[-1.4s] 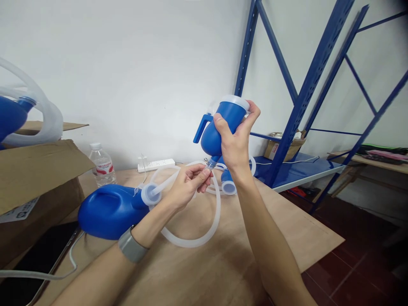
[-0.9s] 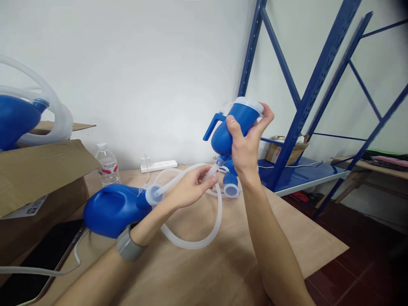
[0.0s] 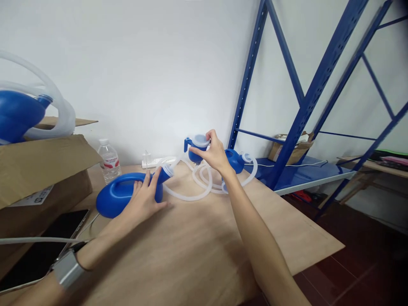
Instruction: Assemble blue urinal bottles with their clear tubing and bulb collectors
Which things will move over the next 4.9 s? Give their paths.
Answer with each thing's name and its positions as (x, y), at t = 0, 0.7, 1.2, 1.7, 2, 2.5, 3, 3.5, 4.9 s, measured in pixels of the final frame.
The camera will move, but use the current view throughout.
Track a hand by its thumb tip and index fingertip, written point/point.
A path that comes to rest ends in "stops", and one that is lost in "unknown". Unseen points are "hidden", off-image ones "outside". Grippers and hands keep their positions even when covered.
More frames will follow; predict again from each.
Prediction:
blue urinal bottle: (125, 194) (156, 150) (160, 163) stops
blue bulb collector with white lid: (198, 150) (199, 162) (188, 169) (184, 167) stops
clear corrugated tube: (196, 194) (203, 158) (192, 138) stops
blue urinal bottle: (233, 160) (233, 160) (233, 160) (233, 160) (233, 160) (234, 178) (244, 202) (244, 194) (244, 194)
blue bulb collector: (229, 181) (229, 181) (229, 181) (243, 207) (229, 189) (155, 204) (143, 205) (153, 203) (163, 195)
clear corrugated tube: (220, 181) (220, 181) (220, 168) (207, 192) (193, 198) (104, 207) (123, 206) (146, 205) (164, 197)
translucent round lid: (229, 188) (229, 188) (229, 188) (248, 211) (241, 199) (149, 215) (129, 217) (133, 205) hidden
white plastic ring: hidden hidden hidden hidden hidden hidden hidden (139, 204) (150, 194)
white plastic ring: hidden hidden hidden hidden hidden (216, 203) (217, 209) (218, 215) (218, 215)
translucent tube connector cap: (247, 157) (247, 157) (247, 157) (247, 157) (247, 157) (218, 205) (217, 211) (215, 218) (215, 218)
left hand: (165, 199)/(159, 166) (183, 159)/(187, 140) (179, 163)/(184, 154) (183, 179)/(184, 173) (181, 199)/(182, 186) (163, 215)/(159, 188) (142, 219)/(143, 197) (142, 205)/(141, 195) unknown
right hand: (191, 148)/(205, 139) (207, 156)/(205, 154) (190, 178)/(198, 167) (211, 190)/(207, 177) (233, 189)/(232, 179) (164, 195)/(166, 188) (167, 198)/(161, 179) (161, 206)/(163, 186) (161, 206)/(168, 183)

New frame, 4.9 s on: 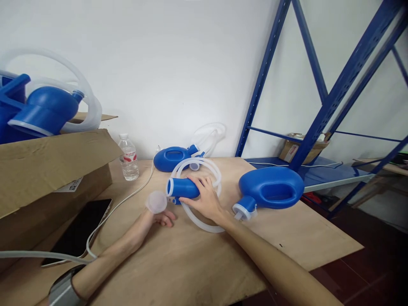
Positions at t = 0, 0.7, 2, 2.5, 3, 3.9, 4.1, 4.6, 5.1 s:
blue bulb collector: (184, 188) (182, 189) (188, 193) (182, 196) (174, 196) (176, 197) (169, 192) (174, 196) (180, 198)
clear corrugated tube: (198, 189) (193, 189) (200, 174) (195, 176) (188, 175) (188, 178) (182, 175) (189, 180) (188, 180)
white plastic ring: (170, 187) (168, 189) (168, 207) hidden hidden hidden hidden hidden hidden
right hand: (181, 199)/(186, 177) (180, 201)/(183, 178) (190, 201)/(186, 183) (183, 209)/(188, 179) (192, 190)/(191, 177) (195, 182)/(191, 178) (196, 181)/(196, 172) (195, 183)/(193, 172) (184, 198)/(198, 167)

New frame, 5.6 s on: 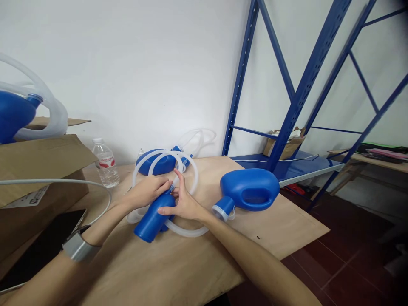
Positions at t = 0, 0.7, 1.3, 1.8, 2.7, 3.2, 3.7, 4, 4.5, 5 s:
blue bulb collector: (155, 217) (156, 227) (170, 189) (177, 190) (175, 184) (168, 188) (166, 180) (166, 177) (160, 192) (146, 196)
clear corrugated tube: (167, 185) (169, 186) (186, 178) (181, 178) (182, 164) (180, 176) (182, 170) (183, 167) (196, 160) (169, 167)
left hand: (173, 181)/(170, 191) (172, 179)/(166, 187) (177, 196)/(179, 177) (182, 200)/(183, 181) (178, 195)/(178, 172) (174, 185)/(177, 185) (172, 186)/(167, 170) (170, 186)/(167, 167) (161, 201)/(168, 179) (147, 202)/(153, 186)
right hand: (157, 213)/(174, 170) (155, 219)/(165, 177) (178, 176)/(192, 165) (200, 163)/(191, 161) (197, 153)/(197, 159) (194, 153)/(193, 164) unknown

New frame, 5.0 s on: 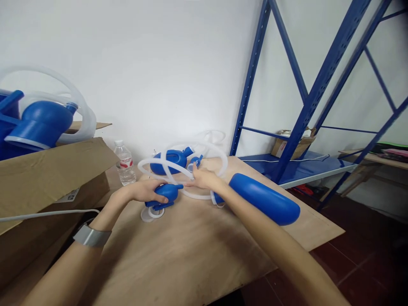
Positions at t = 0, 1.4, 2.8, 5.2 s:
blue urinal bottle: (265, 198) (253, 192) (253, 190) (251, 206)
blue bulb collector: (165, 195) (158, 186) stops
clear corrugated tube: (186, 168) (199, 172) (199, 172) (164, 201)
left hand: (168, 201)/(170, 186) (221, 202)/(227, 196) (225, 208)/(224, 191) (180, 215)/(174, 210)
right hand: (182, 184)/(190, 170) (221, 169)/(226, 173) (214, 173)/(221, 177) (261, 218)/(239, 181)

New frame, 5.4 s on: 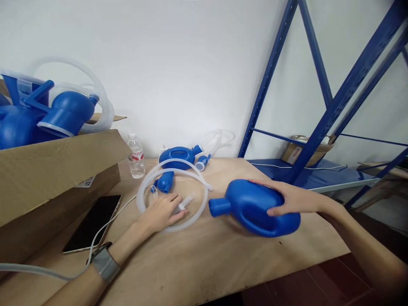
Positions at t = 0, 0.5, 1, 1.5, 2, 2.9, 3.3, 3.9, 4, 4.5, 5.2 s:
blue urinal bottle: (261, 207) (252, 194) stops
clear corrugated tube: (173, 195) (172, 193) (170, 186) (171, 186) (170, 186) (172, 188) (174, 189) (176, 189) (178, 189) (175, 191) (177, 195)
white plastic ring: (182, 207) (181, 205) (178, 197) (180, 201) (181, 201) (184, 198) (184, 201) (188, 199) (190, 195) (212, 180) (190, 203)
translucent tube connector cap: (180, 207) (179, 206) (177, 197) (179, 201) (179, 201) (182, 198) (183, 201) (180, 199) (179, 196) (176, 202) (183, 209)
left hand: (186, 210)/(180, 206) (185, 209)/(179, 206) (181, 203)/(179, 186) (183, 205)/(182, 189) (184, 207)/(182, 190) (184, 205)/(185, 187) (186, 209)/(186, 186) (186, 206)/(185, 188) (185, 204)/(183, 185) (176, 208)/(181, 183) (191, 208)/(191, 185)
right hand: (267, 209)/(249, 181) (255, 171)/(250, 170) (185, 204)/(180, 203) (180, 207)/(180, 204) (182, 206)/(181, 207) (183, 206)/(182, 205) (186, 200)/(185, 207) (192, 195)/(183, 198) (196, 190)/(187, 193) (219, 173)/(211, 176) (193, 196)/(193, 189)

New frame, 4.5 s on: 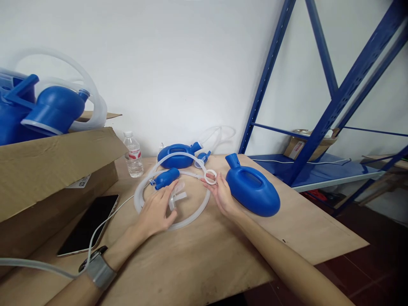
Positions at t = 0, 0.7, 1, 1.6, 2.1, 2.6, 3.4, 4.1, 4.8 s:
blue urinal bottle: (252, 190) (252, 190) (252, 190) (252, 190) (244, 203) (236, 206) stops
clear corrugated tube: (173, 190) (174, 193) (174, 193) (174, 193) (165, 198) stops
white plastic ring: (211, 177) (188, 201) (188, 203) (194, 209) (186, 193) (199, 176) stops
translucent tube connector cap: (174, 201) (181, 208) hidden hidden hidden hidden (171, 206) stops
left hand: (174, 207)/(179, 180) (190, 207)/(188, 182) (187, 206)/(191, 185) (196, 217)/(200, 200) (196, 195)/(193, 183) (207, 182)/(205, 170) (207, 189)/(204, 170) (211, 164)/(210, 174) (209, 165)/(211, 173)
right hand: (218, 169)/(211, 172) (191, 194)/(192, 187) (191, 197)/(187, 190) (217, 192)/(215, 172) (245, 185)/(238, 180) (237, 188)/(228, 182) stops

